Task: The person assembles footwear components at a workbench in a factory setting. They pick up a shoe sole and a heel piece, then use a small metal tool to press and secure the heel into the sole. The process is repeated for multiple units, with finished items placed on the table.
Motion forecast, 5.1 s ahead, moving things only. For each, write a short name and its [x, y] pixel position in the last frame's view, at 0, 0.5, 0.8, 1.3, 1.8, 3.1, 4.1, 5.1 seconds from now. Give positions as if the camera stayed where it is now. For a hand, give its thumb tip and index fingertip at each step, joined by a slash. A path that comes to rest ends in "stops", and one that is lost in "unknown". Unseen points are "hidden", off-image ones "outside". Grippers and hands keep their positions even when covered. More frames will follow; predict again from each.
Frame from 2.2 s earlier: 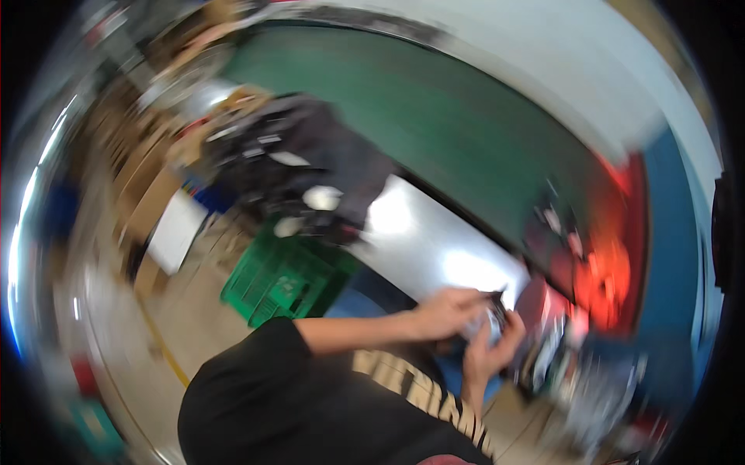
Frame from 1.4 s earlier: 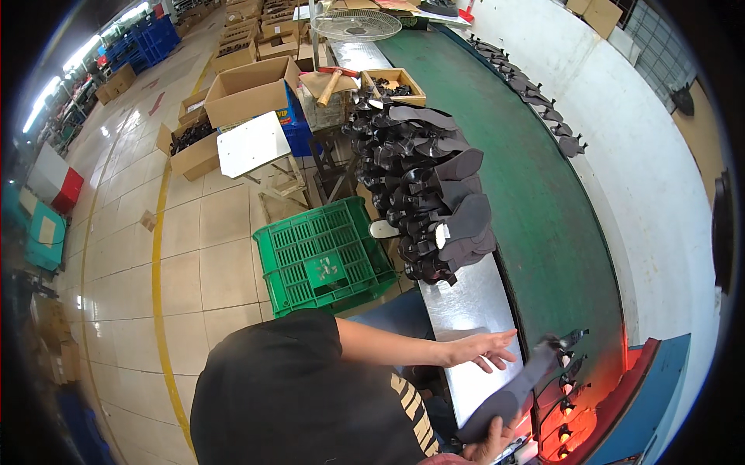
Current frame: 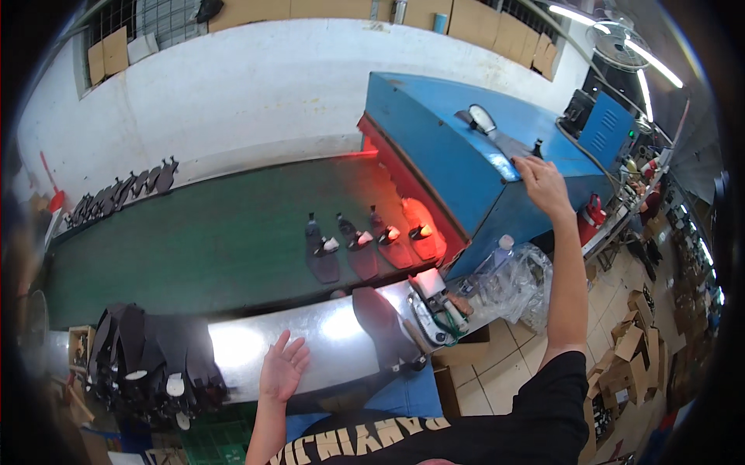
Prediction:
black shoe sole with attached heel: [512, 149] [516, 168] [516, 168] [516, 168] [516, 168] hidden hidden hidden
black shoe sole: [321, 255] [321, 255] [321, 255] [315, 237] [341, 337] [353, 376] [358, 379] [359, 384]
black heel piece with white base: [327, 245] [327, 245] [327, 245] [332, 249] [346, 304] [322, 372] [327, 376] [336, 389]
left hand: [270, 346]/[287, 333] [282, 343]/[294, 330] [301, 316]/[305, 310] [330, 252]/[320, 242] [335, 314]/[334, 301] [324, 380]/[321, 363] [326, 388]/[326, 367] [322, 399]/[335, 383]
right hand: [521, 166]/[518, 160] [424, 398]/[399, 358] [467, 455]/[427, 453] [503, 406]/[474, 370] [383, 317]/[375, 300] [363, 388]/[359, 371] [365, 388]/[352, 366] [361, 397]/[349, 376]

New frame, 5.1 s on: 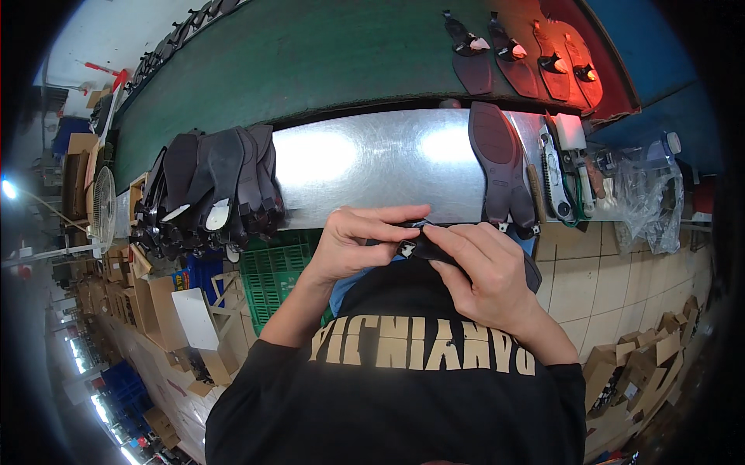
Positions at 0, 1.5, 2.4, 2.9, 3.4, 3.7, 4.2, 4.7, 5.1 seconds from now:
black shoe sole: [448, 246] [445, 243] [436, 243] [433, 245] [433, 251] [455, 233] [406, 152] [423, 144] [426, 149]
black heel piece with white base: [413, 244] [421, 223] [407, 236] [405, 247] [400, 245] [402, 228] [380, 176] [387, 177] [392, 179]
left hand: [391, 248]/[415, 233] [411, 230]/[427, 203] [406, 232]/[425, 216] [412, 236]/[425, 231] [416, 239]/[419, 238] [417, 201]/[422, 201] [374, 168]/[380, 143] [388, 159]/[397, 139] [390, 161]/[400, 144]
right hand: [444, 264]/[438, 230] [435, 261]/[439, 243] [440, 244]/[449, 236] [434, 246]/[442, 235] [430, 246]/[435, 242] [524, 171]/[513, 167] [545, 153]/[547, 142] [527, 139]/[532, 124] [512, 160]/[515, 144]

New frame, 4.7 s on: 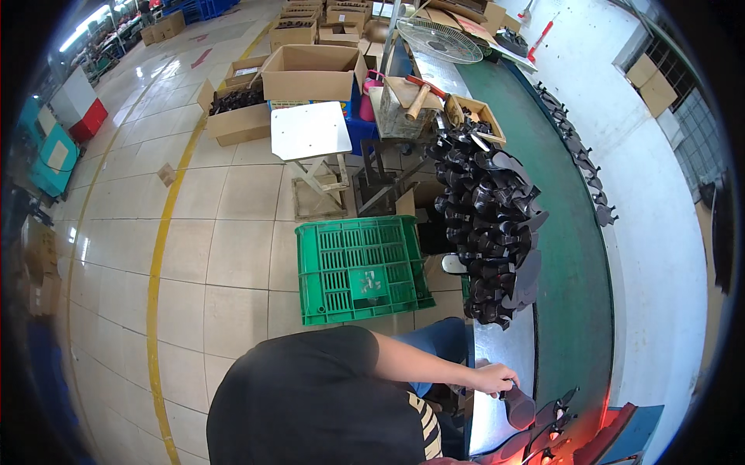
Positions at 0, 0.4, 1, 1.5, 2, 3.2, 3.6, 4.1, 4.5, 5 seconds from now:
black shoe sole: [517, 406] [514, 408] [514, 412] [514, 413] [528, 426] [514, 431] [518, 438] [513, 441] [514, 434] [530, 418]
black heel piece with white base: [495, 387] [495, 391] [494, 397] [490, 396] [494, 403] [494, 409] [500, 413] [500, 408] [499, 401] [499, 402]
metal awl with wooden handle: hidden hidden [511, 437] [508, 422] [505, 430] [498, 436] [488, 427] [494, 430] [482, 424] [502, 427]
left hand: [507, 386]/[515, 387] [506, 388]/[513, 390] [510, 393]/[508, 393] [508, 392]/[505, 394] [518, 397]/[512, 399] [518, 395]/[508, 407] [527, 392]/[508, 413] [529, 374]/[506, 409] [527, 370]/[507, 400] [528, 379]/[517, 408]
right hand: [511, 456]/[518, 456] [514, 456]/[518, 454] [500, 444]/[507, 437] [496, 431]/[501, 421] [493, 439]/[502, 427] [488, 437]/[498, 425] [483, 430]/[491, 419] [486, 434]/[483, 430] [476, 431]/[482, 428] [491, 432]/[493, 430]

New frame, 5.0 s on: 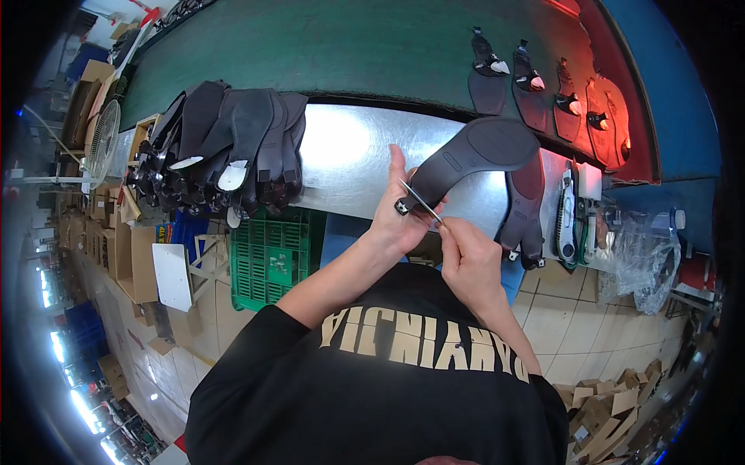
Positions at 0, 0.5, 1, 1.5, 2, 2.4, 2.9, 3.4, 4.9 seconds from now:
black shoe sole: [466, 156] [454, 138] [457, 138] [490, 162] [499, 178] [478, 132] [471, 157] [409, 134] [440, 150]
black heel piece with white base: [405, 205] [410, 214] [405, 213] [408, 218] [415, 222] [420, 193] [476, 212] [480, 207] [424, 229]
metal awl with wooden handle: [440, 221] [441, 224] [422, 250] [436, 229] [435, 242] [472, 216] [507, 212] [475, 230] [437, 258]
left hand: [391, 149]/[435, 174] [403, 148]/[433, 176] [390, 145]/[432, 177] [387, 145]/[413, 194] [399, 148]/[413, 199] [402, 138]/[437, 164] [452, 192]/[464, 173] [457, 226]/[459, 169] [398, 154]/[435, 198]
right hand: [449, 230]/[448, 226] [445, 234]/[444, 231] [434, 254]/[436, 251] [438, 239]/[438, 238] [436, 254]/[448, 254] [450, 234]/[451, 219] [479, 214]/[477, 197] [471, 237]/[484, 190] [439, 260]/[445, 259]

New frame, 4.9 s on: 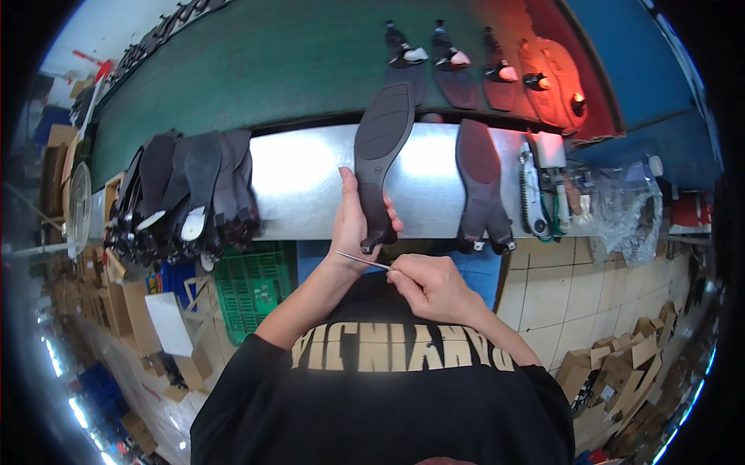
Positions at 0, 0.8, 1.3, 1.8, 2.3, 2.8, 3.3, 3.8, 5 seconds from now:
black shoe sole: [380, 157] [503, 169] [492, 176] stops
black heel piece with white base: [372, 241] [504, 252] [499, 245] stops
metal awl with wooden handle: [388, 269] [536, 178] [503, 163] [402, 170] [415, 192] stops
black shoe sole: [403, 67] [403, 67] [404, 49] [330, 52] [427, 226] [436, 244] [425, 247] [432, 253] [438, 257]
black heel piece with white base: [411, 56] [411, 56] [420, 66] [325, 31] [414, 224] [391, 231] [383, 229] [391, 233] [408, 239]
left hand: [338, 171]/[384, 206] [389, 75]/[384, 72] [412, 76]/[401, 64] [323, 51]/[314, 40] [400, 223]/[408, 202] [384, 227]/[388, 200] [388, 236]/[391, 205] [391, 242]/[399, 212] [387, 245]/[406, 215]
right hand: [399, 267]/[405, 265] [524, 178]/[520, 184] [503, 192]/[502, 167] [414, 187]/[407, 171] [470, 190]/[454, 170] [436, 263]/[448, 229] [432, 266]/[435, 227] [437, 267]/[434, 229] [428, 259]/[422, 238]

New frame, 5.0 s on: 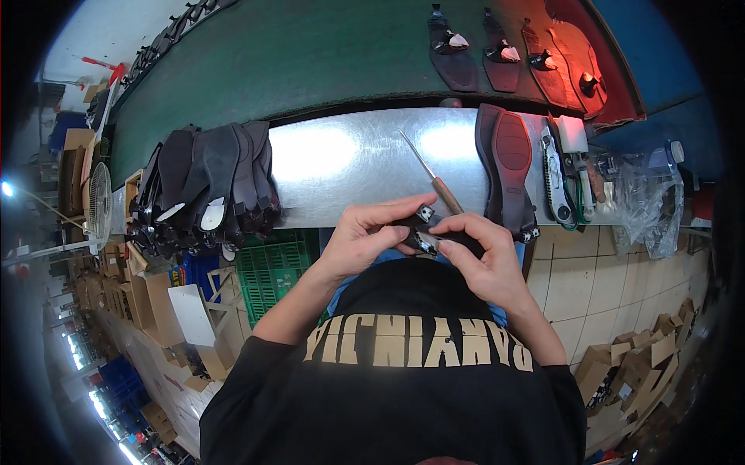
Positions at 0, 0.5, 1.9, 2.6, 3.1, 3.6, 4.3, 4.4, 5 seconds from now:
metal awl with wooden handle: [434, 178] [434, 178] [434, 178] [434, 178] [431, 167] [404, 222] [406, 234] [409, 232] [405, 227]
black shoe sole: [455, 242] [461, 241] [457, 249] [431, 265] [342, 147] [433, 133] [463, 175] [456, 193] [449, 197]
black heel piece with white base: [425, 223] [425, 220] [408, 238] [387, 244] [310, 200] [381, 213] [380, 212] [382, 224] [363, 212]
left hand: [406, 231]/[425, 201] [408, 230]/[428, 200] [409, 230]/[430, 224] [407, 239]/[410, 237] [299, 179]/[316, 166] [379, 169]/[391, 178] [331, 171]/[387, 188] [316, 179]/[389, 194] [289, 185]/[376, 191]
right hand: [447, 246]/[442, 224] [440, 249]/[436, 235] [440, 250]/[450, 243] [422, 256]/[428, 248] [438, 181]/[439, 155] [414, 231]/[414, 186] [411, 240]/[403, 208] [412, 236]/[401, 212] [413, 235]/[403, 224]

